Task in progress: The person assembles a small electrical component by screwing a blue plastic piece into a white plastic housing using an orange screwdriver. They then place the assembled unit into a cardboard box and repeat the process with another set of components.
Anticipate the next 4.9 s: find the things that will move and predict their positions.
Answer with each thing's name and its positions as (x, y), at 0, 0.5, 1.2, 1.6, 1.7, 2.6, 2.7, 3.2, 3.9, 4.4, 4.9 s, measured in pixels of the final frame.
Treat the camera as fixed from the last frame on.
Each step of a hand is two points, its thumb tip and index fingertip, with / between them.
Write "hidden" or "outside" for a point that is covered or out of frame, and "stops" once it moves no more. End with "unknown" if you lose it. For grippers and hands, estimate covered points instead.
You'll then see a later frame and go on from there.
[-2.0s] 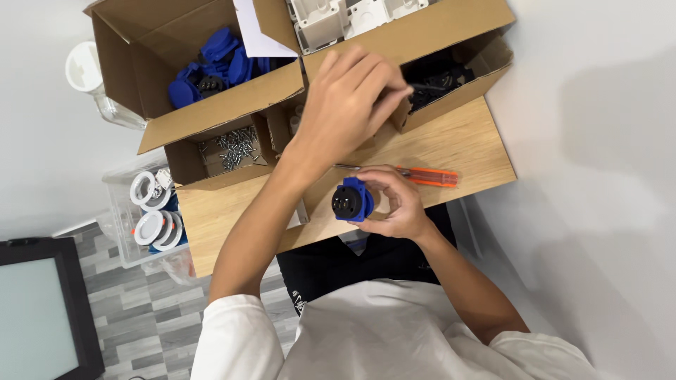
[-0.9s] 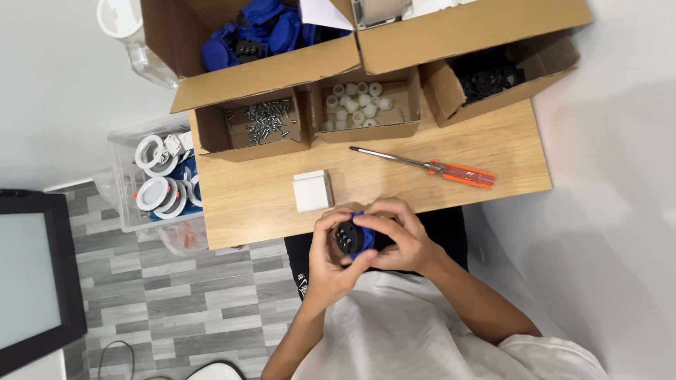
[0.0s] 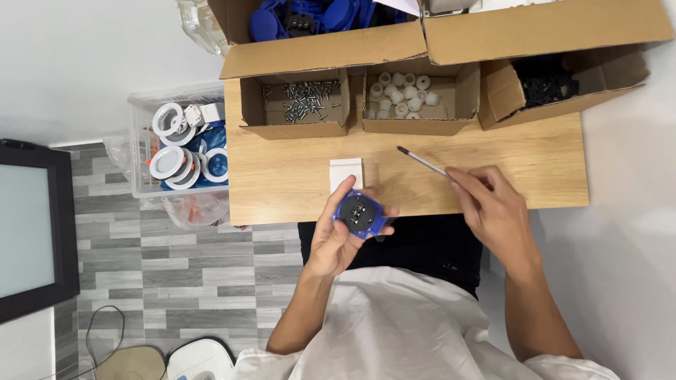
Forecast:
blue socket with hinged lid and black back: (360, 214) (371, 184) (378, 181) (375, 180) (375, 179) (366, 179) (367, 179) (368, 180) (354, 179) (364, 183) (369, 183)
orange-handled screwdriver: (465, 184) (430, 246) (426, 240) (423, 241) (423, 240) (418, 234) (415, 243) (417, 234) (420, 239) stops
left hand: (339, 222)/(352, 178) (347, 183)/(369, 163) (371, 181)/(380, 170) (368, 177)/(378, 170) (369, 176)/(379, 169) (360, 179)/(369, 170) (363, 179)/(371, 171) (361, 180)/(370, 172) (344, 175)/(354, 168) (356, 179)/(365, 173) (363, 182)/(372, 174)
right hand: (453, 183)/(446, 174) (430, 245)/(420, 219) (422, 237)/(411, 212) (419, 235)/(410, 209) (419, 236)/(410, 210) (412, 233)/(401, 208) (412, 239)/(398, 214) (413, 235)/(402, 210) (415, 238)/(407, 213) (408, 238)/(397, 216) (410, 240)/(398, 218)

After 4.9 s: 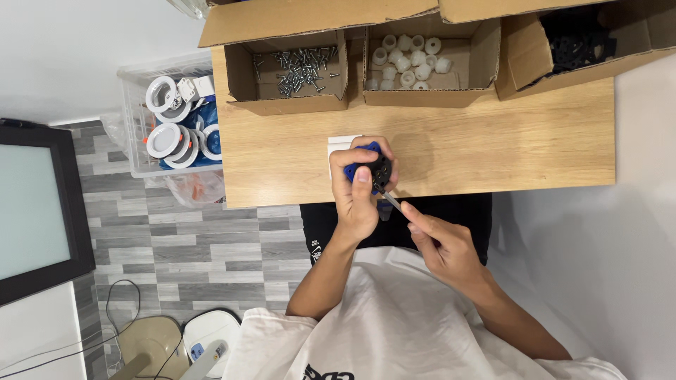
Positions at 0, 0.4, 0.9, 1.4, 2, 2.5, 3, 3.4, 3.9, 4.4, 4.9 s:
blue socket with hinged lid and black back: (370, 168) (374, 172) (377, 175) (373, 176) (337, 168) (354, 182) (359, 192) (362, 192) (383, 192) (388, 194) (391, 198)
orange-handled screwdriver: (421, 227) (420, 238) (417, 246) (420, 242) (468, 175) (474, 155) stops
left hand: (362, 167)/(373, 158) (365, 173)/(377, 165) (369, 177)/(381, 169) (362, 175)/(372, 168) (315, 173)/(329, 153) (342, 203)/(353, 158) (355, 219)/(356, 171) (345, 213)/(367, 168) (349, 181)/(377, 138) (353, 179)/(381, 142) (359, 182)/(396, 155)
right hand: (415, 226)/(402, 203) (418, 236)/(401, 211) (422, 246)/(401, 221) (419, 240)/(400, 214) (478, 185)/(453, 163) (488, 161)/(451, 147) (485, 160)/(450, 146) (474, 152)/(453, 146) (428, 191)/(433, 168) (383, 215)/(395, 175) (386, 212)/(393, 185)

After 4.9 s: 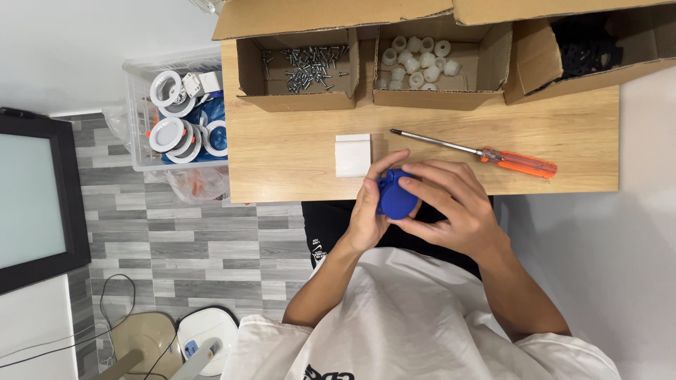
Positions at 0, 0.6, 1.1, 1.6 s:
blue socket with hinged lid and black back: (396, 194) (402, 198) (408, 204) (411, 206)
left hand: (364, 178)/(401, 153) (373, 177)/(417, 160) (389, 182)/(433, 172) (395, 186)/(436, 182)
right hand: (392, 208)/(400, 181) (414, 211)/(418, 170) (452, 172)/(442, 172) (456, 153)/(446, 171)

